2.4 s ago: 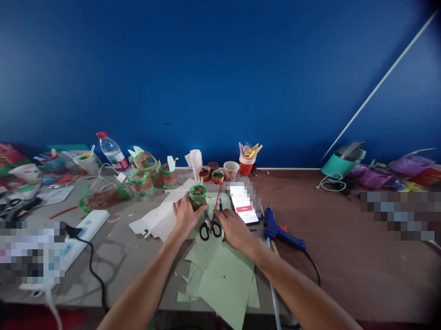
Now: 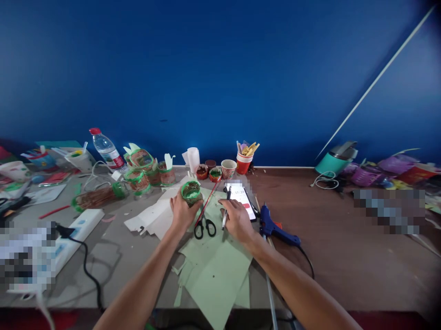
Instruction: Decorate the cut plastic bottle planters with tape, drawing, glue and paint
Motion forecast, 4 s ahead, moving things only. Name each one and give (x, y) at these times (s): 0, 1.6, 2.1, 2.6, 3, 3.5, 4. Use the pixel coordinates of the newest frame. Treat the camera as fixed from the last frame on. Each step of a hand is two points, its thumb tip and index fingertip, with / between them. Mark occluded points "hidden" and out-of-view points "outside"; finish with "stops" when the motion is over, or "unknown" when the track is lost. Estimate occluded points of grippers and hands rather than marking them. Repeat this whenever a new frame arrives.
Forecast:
green-rimmed brown bottle planter: (191, 193) (193, 196) (192, 197) (193, 197) (193, 197) (186, 195) (178, 191)
light green paper sheet: (203, 244) (211, 243) (221, 226) (229, 210) (235, 195) (237, 189) (218, 205)
light green paper sheet with a dark spot: (216, 280) (223, 278) (238, 261) stops
thin black pen: (226, 209) (224, 216) (233, 203) (252, 191) (265, 194) (265, 192) (247, 196)
left hand: (198, 199)/(190, 188) (201, 201)/(188, 188) (201, 201)/(183, 185) (203, 201)/(184, 183) (204, 202)/(184, 182) (195, 194)/(176, 181) (185, 190)/(167, 179)
right hand: (224, 210)/(217, 204) (227, 223)/(216, 217) (235, 208)/(225, 199) (247, 194)/(243, 186) (262, 188)/(264, 184) (256, 188)/(259, 184) (244, 197)/(244, 190)

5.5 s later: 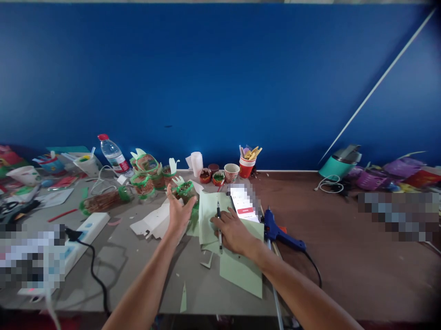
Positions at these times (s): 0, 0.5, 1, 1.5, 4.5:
green-rimmed brown bottle planter: hidden (179, 188) (199, 201) (195, 199) (204, 200)
thin black pen: (219, 226) (219, 226) (228, 222) (215, 226) (215, 226)
right hand: (220, 232)/(213, 223) (218, 231)/(211, 221) (219, 224)/(216, 204) (222, 222)/(214, 204) (256, 260)/(249, 276)

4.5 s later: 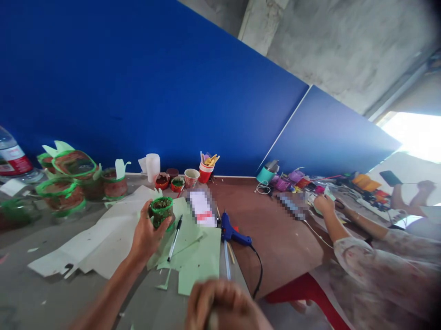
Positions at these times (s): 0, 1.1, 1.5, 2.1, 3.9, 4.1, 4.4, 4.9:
black and silver marker: hidden hidden hidden (215, 206) (180, 195) (186, 192) (186, 192) (192, 197)
black marker cap: hidden hidden hidden hidden (178, 182) (185, 180) (188, 180) (200, 183)
right hand: (221, 268)/(213, 286) (236, 244)/(231, 236) (246, 242)/(241, 232) (219, 213)/(215, 210) (179, 215)/(180, 209) (182, 213)/(183, 207) (182, 213)/(182, 206) (187, 210)/(185, 205)

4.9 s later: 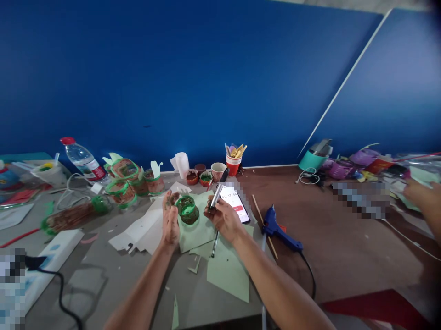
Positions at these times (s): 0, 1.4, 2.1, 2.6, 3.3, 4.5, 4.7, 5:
black and silver marker: (218, 191) (222, 192) (221, 192) (221, 192) (188, 213) (217, 209) (215, 207) (221, 205)
black marker cap: (224, 176) (223, 179) (223, 179) (222, 178) (170, 212) (207, 225) stops
left hand: (174, 204)/(169, 190) (210, 226)/(219, 212) (211, 226)/(218, 214) (210, 226)/(217, 219) (176, 213)/(172, 201) (218, 220)/(220, 221) (218, 217)/(219, 222) (223, 219)/(225, 225)
right hand: (213, 204)/(211, 199) (220, 201)/(218, 194) (220, 200)/(219, 195) (221, 200)/(218, 196) (211, 214)/(202, 208) (218, 204)/(214, 206) (212, 205)/(209, 210) (218, 204)/(213, 212)

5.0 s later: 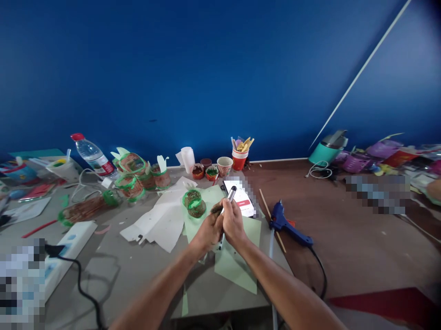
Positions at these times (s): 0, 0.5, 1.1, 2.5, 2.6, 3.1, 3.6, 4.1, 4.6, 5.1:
green-rimmed brown bottle planter: (194, 204) (194, 204) (194, 204) (216, 193) (215, 195) (215, 209) (206, 201) stops
black and silver marker: (228, 199) (230, 198) (249, 184) (241, 189) (240, 189) (237, 192) (236, 190) (231, 198) stops
black marker cap: (216, 219) (218, 223) (220, 229) (176, 198) (178, 195) hidden hidden hidden hidden hidden
left hand: (231, 212)/(232, 219) (230, 211)/(224, 226) (223, 215)/(230, 224) (168, 198)/(180, 195) (174, 187)/(181, 189) (204, 208)/(211, 204) (200, 201)/(202, 197) stops
right hand: (225, 198)/(220, 206) (226, 195)/(223, 206) (254, 179)/(247, 179) (231, 191)/(233, 178) (230, 192)/(232, 179) (226, 195)/(227, 180) (239, 189)/(233, 187) (223, 197)/(222, 193) stops

